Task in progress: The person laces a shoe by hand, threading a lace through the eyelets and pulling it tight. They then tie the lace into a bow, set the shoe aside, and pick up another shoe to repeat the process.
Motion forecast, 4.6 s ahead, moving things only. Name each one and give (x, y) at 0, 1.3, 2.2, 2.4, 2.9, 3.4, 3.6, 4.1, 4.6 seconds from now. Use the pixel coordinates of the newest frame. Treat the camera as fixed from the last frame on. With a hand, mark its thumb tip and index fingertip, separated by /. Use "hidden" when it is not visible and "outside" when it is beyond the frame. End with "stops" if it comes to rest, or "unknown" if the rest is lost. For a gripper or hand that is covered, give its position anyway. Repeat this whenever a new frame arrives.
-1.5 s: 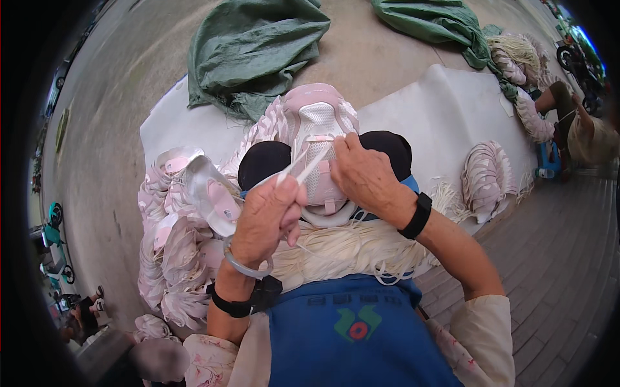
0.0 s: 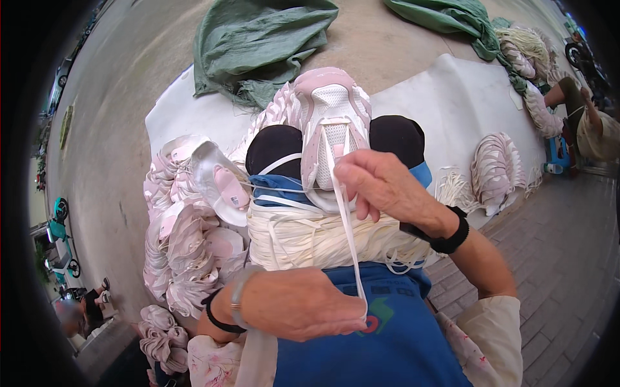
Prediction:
white flat shoelace: (339, 184) (334, 131) (333, 132) (337, 131) stops
left hand: (350, 328)/(344, 325) (126, 252)/(128, 247) (294, 137)/(295, 136) (303, 142)/(295, 149) (267, 137)/(267, 123) (299, 145)/(297, 143) (300, 139)/(297, 139) (306, 131)/(301, 131) (314, 127)/(307, 124)
right hand: (341, 164)/(341, 182) (420, 132)/(417, 144) (361, 136)/(366, 136) (373, 136)/(377, 136) (386, 178)/(384, 164) (418, 154)/(417, 151) (405, 160)/(403, 146) (391, 154)/(395, 150) (377, 143)/(379, 141)

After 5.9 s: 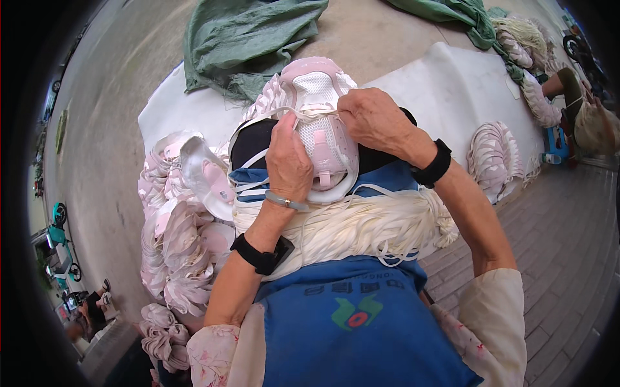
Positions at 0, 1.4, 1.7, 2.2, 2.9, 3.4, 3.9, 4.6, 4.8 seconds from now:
white flat shoelace: (317, 114) (322, 113) (326, 111) (332, 110) (326, 109) (318, 126) (337, 147) (334, 155) (331, 161)
left hand: (294, 135)/(292, 113) (328, 133)/(328, 132) (330, 127)/(329, 119) (337, 126)/(335, 118) (340, 123)/(335, 123) (345, 271)/(333, 267) (336, 118)/(358, 128) (384, 245)/(379, 251) (368, 245)/(361, 252)
right hand: (345, 114)/(351, 117) (348, 115)/(351, 117) (349, 118)/(349, 115) (351, 125)/(356, 117) (357, 149)/(352, 133) (324, 190)/(308, 172) unknown

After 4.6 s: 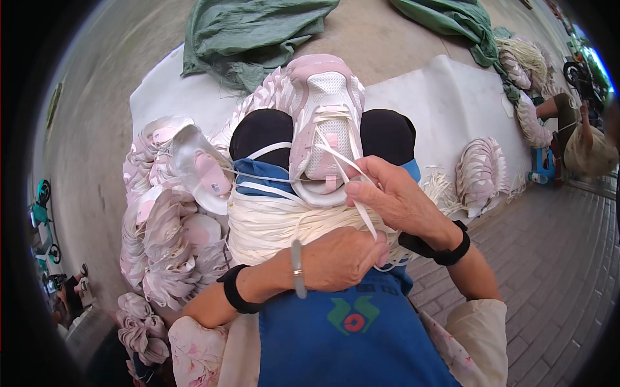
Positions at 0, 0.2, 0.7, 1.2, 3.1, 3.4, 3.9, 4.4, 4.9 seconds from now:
white flat shoelace: (339, 158) (334, 163) (323, 141) (327, 115) (333, 131) (332, 127) (326, 127) (328, 118) (321, 132)
left hand: (382, 251)/(376, 257) (366, 250)/(357, 257) (319, 147)/(319, 144) (316, 147)/(324, 115) (324, 162)/(314, 163) (320, 155)/(309, 164) (302, 132)/(290, 147) (325, 112)/(305, 119) (305, 174)/(297, 181)
right hand: (349, 183)/(344, 186) (345, 189)/(340, 188) (348, 190)/(343, 182) (341, 119)/(350, 112) (350, 118)/(349, 112) (354, 126)/(355, 118) (347, 127)/(350, 118) (345, 141)/(343, 123) (336, 164)/(341, 118)

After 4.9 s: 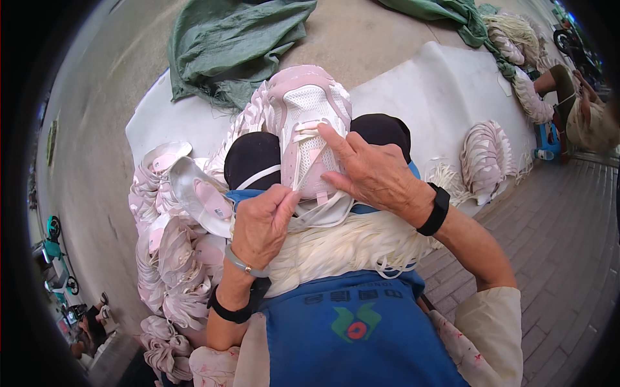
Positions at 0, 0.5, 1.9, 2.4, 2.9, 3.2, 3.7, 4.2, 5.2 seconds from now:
pink and white shoe upper: (313, 142) (313, 139) (320, 129) (319, 126) (317, 132) (315, 135) stops
white flat shoelace: (309, 150) (310, 148) (313, 153) (315, 141) (323, 134) stops
left hand: (298, 195)/(292, 203) (296, 198)/(295, 187) (320, 242)/(307, 253) (293, 192)/(289, 194) (309, 141)/(314, 129) (310, 140)/(314, 131) (315, 138)/(314, 131) (310, 137)/(309, 129) (314, 130)/(311, 125)
right hand: (329, 180)/(328, 132) (337, 175)/(334, 133) (374, 177)/(373, 170) (350, 151)/(349, 142) (343, 141)/(345, 132) (332, 145)/(334, 130) (330, 137)/(335, 128) (326, 138)/(331, 130) (326, 133)/(331, 124)

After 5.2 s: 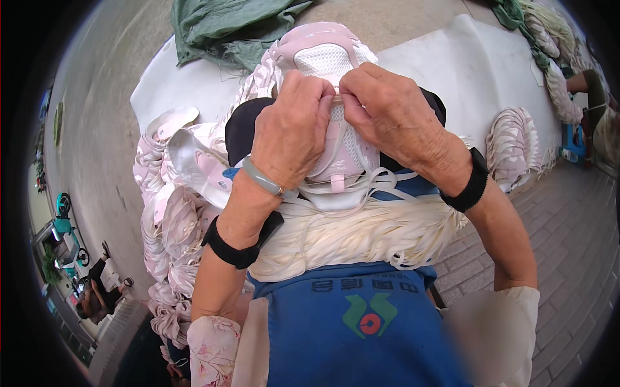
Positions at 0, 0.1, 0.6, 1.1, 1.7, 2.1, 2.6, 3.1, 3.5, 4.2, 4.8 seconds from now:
white flat shoelace: (337, 102) (337, 101) (336, 101) (343, 101) (338, 102) (335, 102) (340, 102) (347, 103) (330, 115) (330, 134) (333, 146)
left hand: (330, 100)/(326, 93) (330, 99)/(325, 92) (331, 97)/(327, 92) (332, 99)/(328, 94) (332, 98)/(330, 91) (332, 97)/(330, 89) (332, 100)/(331, 91) (332, 110)/(332, 104) (321, 160)/(317, 146) (355, 221)/(340, 227) (391, 254)/(372, 251)
right hand: (345, 104)/(351, 93) (346, 104)/(352, 94) (348, 102)/(355, 94) (358, 105)/(366, 100) (345, 99)/(354, 93) (347, 95)/(349, 89) (358, 99)/(361, 95) (368, 109)/(370, 101) (371, 128)/(353, 102) (377, 142)/(361, 110) (342, 151)/(334, 116)

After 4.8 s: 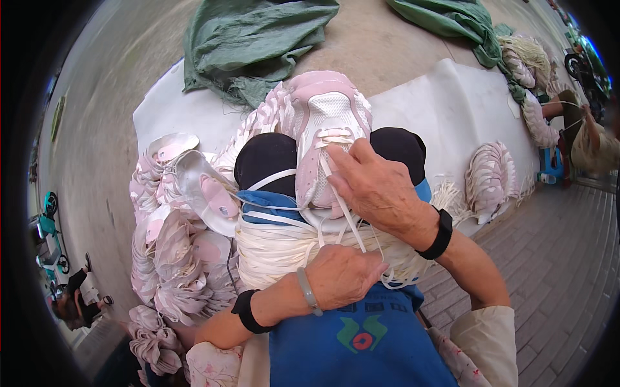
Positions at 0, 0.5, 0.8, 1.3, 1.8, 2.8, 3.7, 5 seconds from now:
white flat shoelace: (334, 176) (335, 179) (337, 181) (340, 174) (335, 151) (336, 150) (333, 153) (335, 148)
left hand: (383, 268)/(366, 268) (382, 278)/(362, 278) (396, 288)/(367, 290) (362, 288)/(341, 295) (124, 237)/(129, 244) (296, 149)/(291, 150) (293, 170)/(293, 164) (308, 150)/(302, 151)
right hand: (341, 180)/(336, 151) (355, 210)/(353, 204) (370, 197)/(364, 190) (346, 189)/(329, 201) (424, 143)/(420, 155) (382, 210)/(387, 204) (398, 189)/(394, 179) (370, 150)/(369, 143)

